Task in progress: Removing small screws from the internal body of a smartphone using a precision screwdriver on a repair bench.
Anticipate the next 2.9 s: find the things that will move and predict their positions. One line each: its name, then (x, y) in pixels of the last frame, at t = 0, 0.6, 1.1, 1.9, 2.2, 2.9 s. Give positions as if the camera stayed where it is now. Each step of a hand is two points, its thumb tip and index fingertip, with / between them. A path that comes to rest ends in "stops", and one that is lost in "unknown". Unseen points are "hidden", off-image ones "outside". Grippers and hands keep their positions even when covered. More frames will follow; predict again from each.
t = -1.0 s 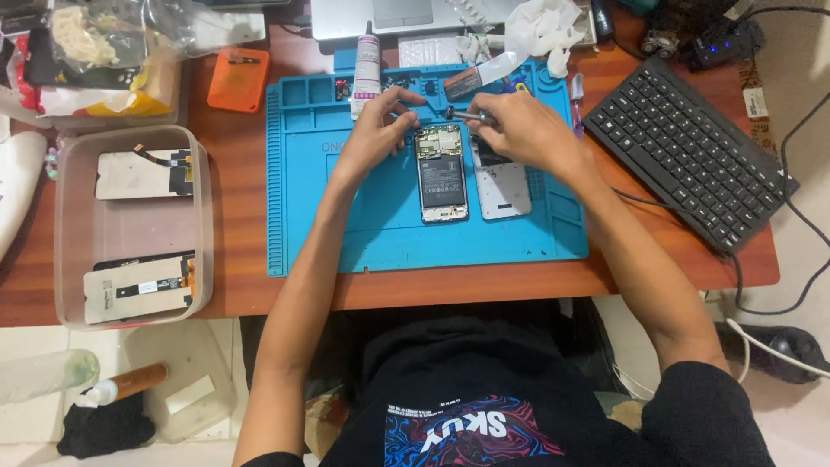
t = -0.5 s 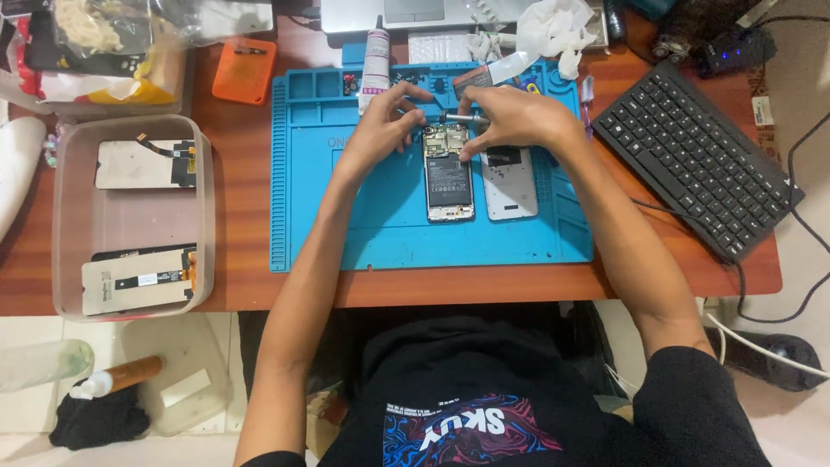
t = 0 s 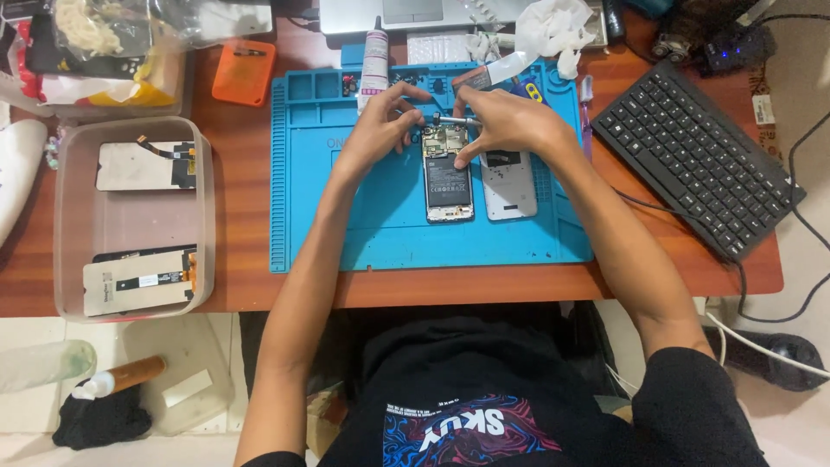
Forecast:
silver precision screwdriver: (460, 119) (459, 119) (456, 118) (473, 104) (473, 100) (465, 101)
left hand: (421, 111)/(430, 102) (422, 111)/(430, 101) (422, 111)/(430, 101) (427, 116)/(432, 101) (427, 116)/(431, 104) (460, 173)/(454, 122)
right hand: (456, 169)/(461, 121) (456, 169)/(460, 121) (455, 169)/(459, 122) (471, 116)/(468, 120) (467, 115)/(466, 123) (461, 121)/(469, 126)

